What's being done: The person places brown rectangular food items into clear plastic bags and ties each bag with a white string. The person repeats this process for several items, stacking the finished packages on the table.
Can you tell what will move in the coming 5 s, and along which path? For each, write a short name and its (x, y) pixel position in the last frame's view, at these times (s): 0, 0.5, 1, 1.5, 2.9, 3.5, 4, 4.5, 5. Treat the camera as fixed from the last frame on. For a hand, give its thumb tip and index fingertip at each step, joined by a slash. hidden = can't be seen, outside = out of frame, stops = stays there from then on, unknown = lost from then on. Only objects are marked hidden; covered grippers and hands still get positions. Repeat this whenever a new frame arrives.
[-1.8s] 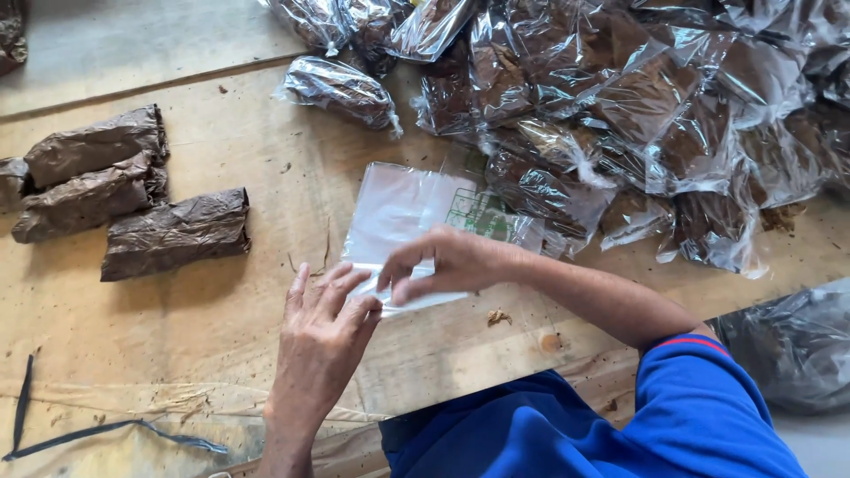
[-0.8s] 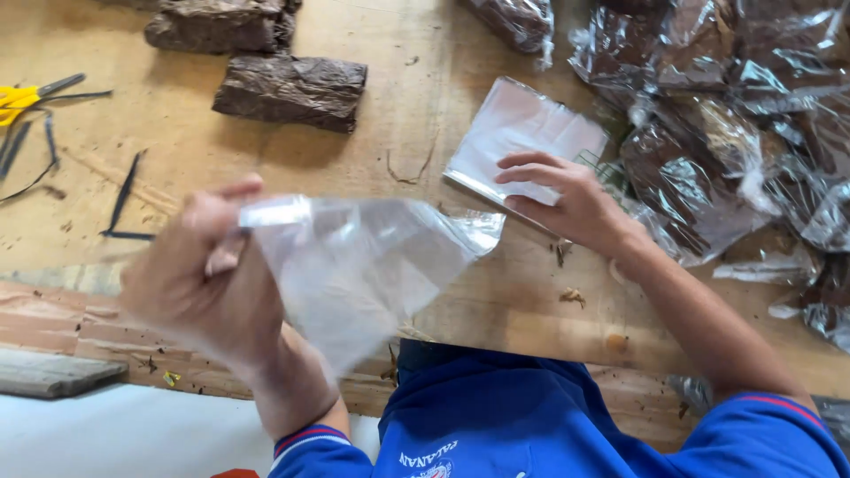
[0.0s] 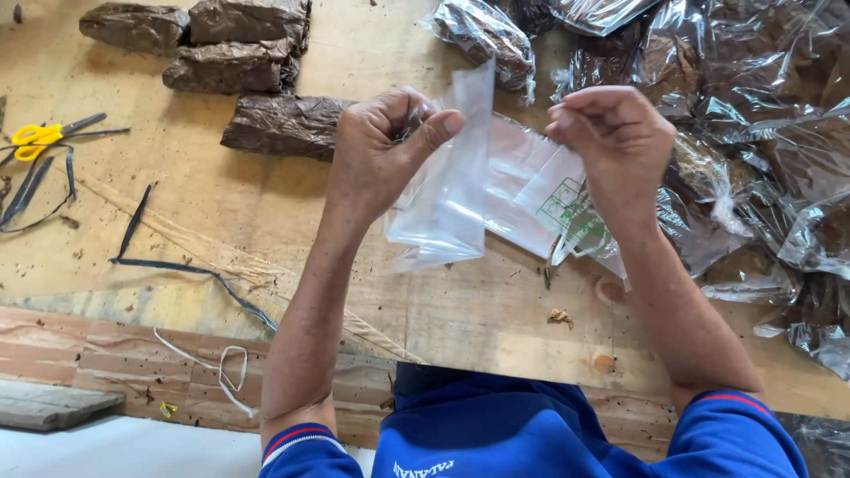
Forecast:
clear plastic bag: (445, 179) (492, 165) (410, 55) (355, 90) (404, 223) (437, 293) (427, 294) (427, 278) (447, 263)
clear plastic bag: (448, 182) (502, 161) (572, 128) (676, 86) (485, 171) stops
left hand: (459, 123)/(432, 144) (529, 56)/(532, 129) (371, 34)/(378, 56) (275, 46)/(287, 64) (340, 231)/(328, 237) (361, 304)/(340, 285) (482, 354)/(478, 332) (517, 339)/(517, 322) (515, 348)/(516, 332)
right hand: (553, 114)/(566, 108) (511, 167)/(541, 121) (633, 83)/(642, 80) (762, 43)/(786, 41) (566, 265)/(533, 229) (576, 297)/(579, 291) (552, 306)/(556, 316) (534, 315)/(552, 313) (531, 322)/(537, 323)

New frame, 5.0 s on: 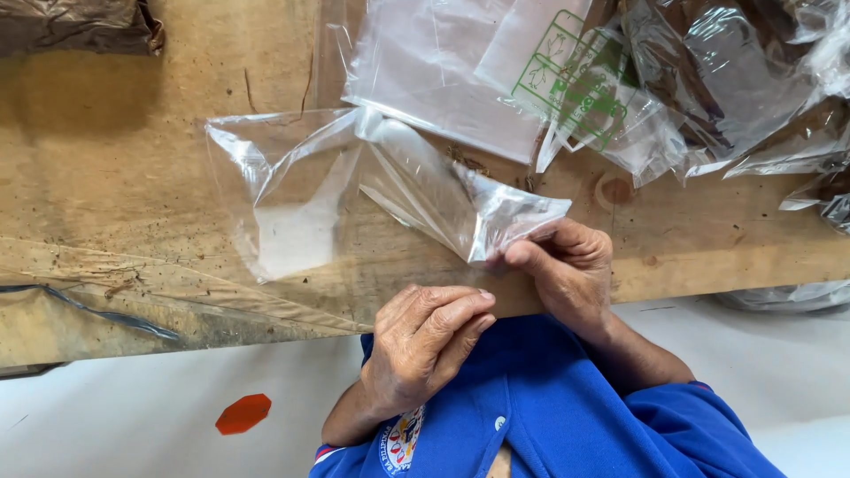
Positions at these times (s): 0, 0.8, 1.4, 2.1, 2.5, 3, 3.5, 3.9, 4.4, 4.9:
clear plastic bag: (379, 186) (388, 167) (401, 156) (401, 168) (417, 159) (416, 168) (432, 173) (431, 203) (366, 207) (376, 250)
left hand: (488, 318)/(488, 300) (474, 264)/(467, 265) (506, 277)/(506, 275) (518, 307)/(501, 282) (494, 288)/(488, 273) (443, 272)/(439, 272) (469, 327)/(461, 309) (479, 371)/(486, 356) (466, 336)/(464, 322) (494, 390)/(510, 414)
right hand: (505, 249)/(513, 248) (534, 247)/(519, 204) (536, 240)/(570, 194) (514, 275)/(571, 195) (516, 288)/(548, 197) (521, 295)/(565, 223) (502, 304)/(542, 253) (608, 172)/(663, 224) (525, 284)/(513, 286) (465, 246)/(446, 142)

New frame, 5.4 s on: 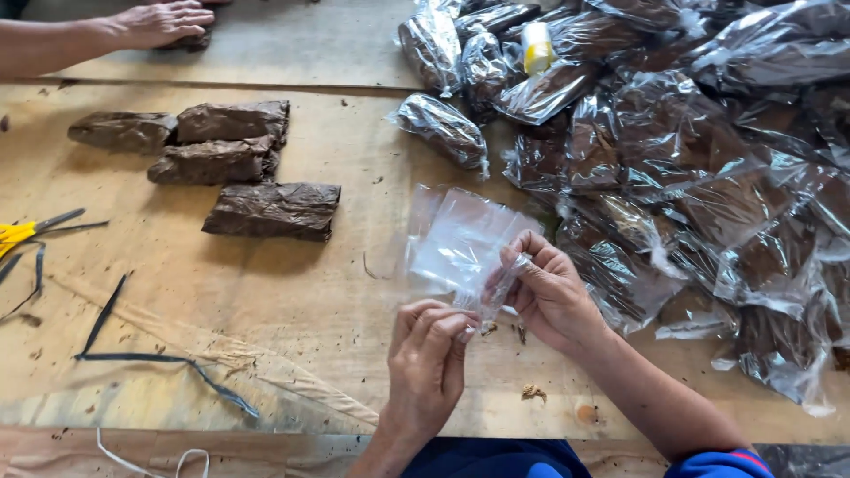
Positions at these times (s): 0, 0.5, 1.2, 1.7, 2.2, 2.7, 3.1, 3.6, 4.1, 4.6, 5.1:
clear plastic bag: (471, 272) (463, 276) (501, 246) (467, 243) (449, 244) (434, 246) (415, 243) (415, 243) (415, 243) (402, 229) (418, 219)
brown rectangular leaf bundle: (272, 211) (272, 211) (272, 211) (272, 211) (272, 211) (272, 211) (272, 211) (287, 226) (263, 244) (366, 329) (384, 329)
left hand: (465, 329)/(473, 323) (480, 322)/(494, 325) (528, 359)/(537, 354) (526, 379)/(529, 379) (389, 266)/(389, 250) (388, 187)/(393, 209) (325, 171)/(330, 163) (288, 225)/(294, 200) (265, 249)/(260, 211) (376, 325)/(350, 289) (397, 320)/(375, 281)
right hand: (512, 255)/(514, 259) (480, 278)/(458, 285) (476, 217)/(451, 199) (456, 168)/(428, 129) (394, 265)/(423, 180) (437, 303)/(414, 271) (466, 317)/(467, 271) (424, 327)/(440, 280) (408, 270)/(417, 251) (390, 244)/(404, 239) (384, 249)/(388, 233)

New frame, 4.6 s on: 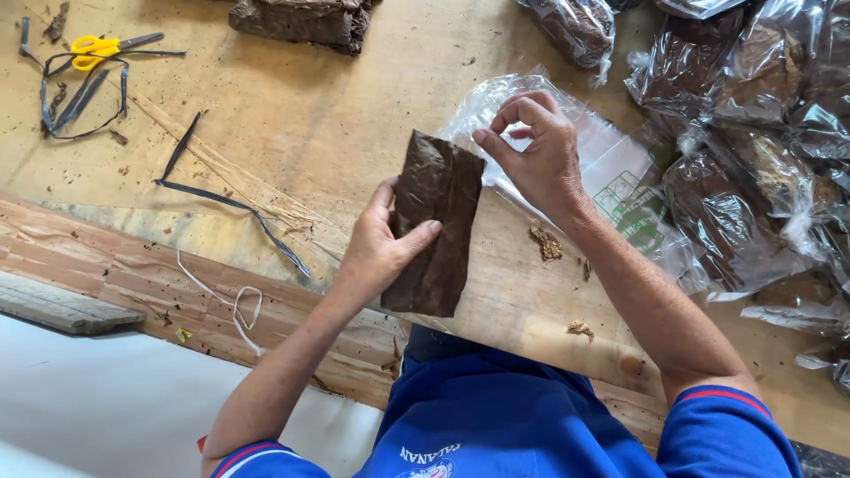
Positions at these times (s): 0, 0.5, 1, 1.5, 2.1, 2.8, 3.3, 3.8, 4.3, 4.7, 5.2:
clear plastic bag: (498, 119) (520, 111) (491, 107) (460, 123) (490, 148) (520, 152) (558, 134) (562, 130) (544, 182) (532, 164) (543, 206)
brown rectangular leaf bundle: (434, 223) (452, 229) (456, 240) (472, 217) (485, 214) (528, 195) (568, 196) (558, 195) (556, 236) (565, 235) (585, 257)
left hand: (442, 222)/(421, 178) (463, 223)/(448, 176) (479, 222)/(474, 183) (476, 213)/(457, 181) (467, 184)/(451, 145) (466, 205)/(456, 212) (491, 44)/(490, 46) (564, 1)/(558, 6) (545, 184)/(519, 165) (517, 198)/(500, 174) (467, 81)/(452, 88)
right hand: (476, 136)/(494, 134) (468, 141)/(476, 122) (465, 170)/(466, 170) (515, 196)/(527, 154) (506, 226)/(509, 192) (574, 166)/(564, 174) (662, 79)/(702, 158) (583, 180)/(584, 100) (626, 98)/(612, 107) (635, 199)/(604, 100) (532, 249)/(538, 244)

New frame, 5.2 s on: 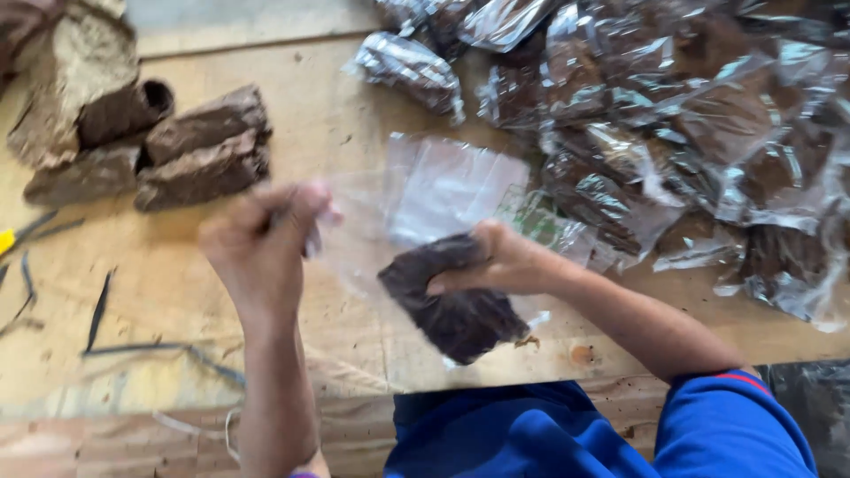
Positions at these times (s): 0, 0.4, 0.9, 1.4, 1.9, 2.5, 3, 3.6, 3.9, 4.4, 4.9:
clear plastic bag: (412, 266) (412, 254) (408, 267) (404, 281) (393, 296) (461, 316) (414, 352) (434, 318) (442, 256) (327, 207) (422, 213)
brown rectangular leaf bundle: (454, 299) (450, 292) (436, 288) (412, 290) (407, 304) (404, 367) (400, 403) (439, 355) (463, 292) (304, 207) (415, 213)
left hand: (316, 185)/(305, 196) (401, 275)/(398, 224) (414, 229)/(416, 217) (356, 238)/(357, 248) (372, 251)/(369, 247) (482, 233)/(477, 221) (480, 212)/(439, 201) (407, 207)/(399, 196) (352, 232)/(340, 210) (445, 267)/(441, 253) (409, 214)/(403, 206)
right hand: (432, 297)/(438, 290) (434, 285)/(426, 269) (450, 292)/(441, 240) (387, 348)/(375, 273) (393, 327)/(384, 238) (418, 325)/(378, 230) (399, 337)/(387, 344) (419, 315)/(441, 313) (430, 261)/(435, 256) (434, 264)/(420, 259) (428, 221)/(422, 216)

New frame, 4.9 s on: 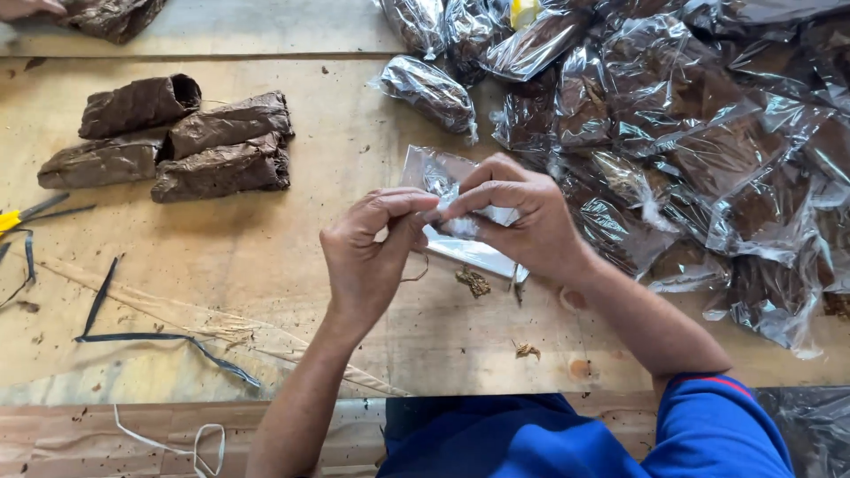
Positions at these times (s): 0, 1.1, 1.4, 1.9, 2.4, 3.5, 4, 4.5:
clear plastic bag: (452, 212) (440, 229) (434, 228) (423, 231) (420, 236) (412, 312) (460, 228) hidden
brown rectangular leaf bundle: (445, 212) hidden hidden hidden hidden (414, 323) (469, 233) hidden
left hand: (440, 212)/(436, 203) (416, 218)/(418, 213) (435, 236)/(431, 224) (409, 229)/(414, 224) (408, 232)/(412, 227) (319, 288)/(311, 290) (292, 292)/(264, 273) (311, 311)/(287, 291)
right hand: (454, 221)/(451, 215) (441, 209)/(437, 204) (439, 205)/(435, 200) (430, 218)/(425, 210) (424, 230)/(423, 231) (403, 332)/(400, 294) (504, 243)/(493, 220) unknown

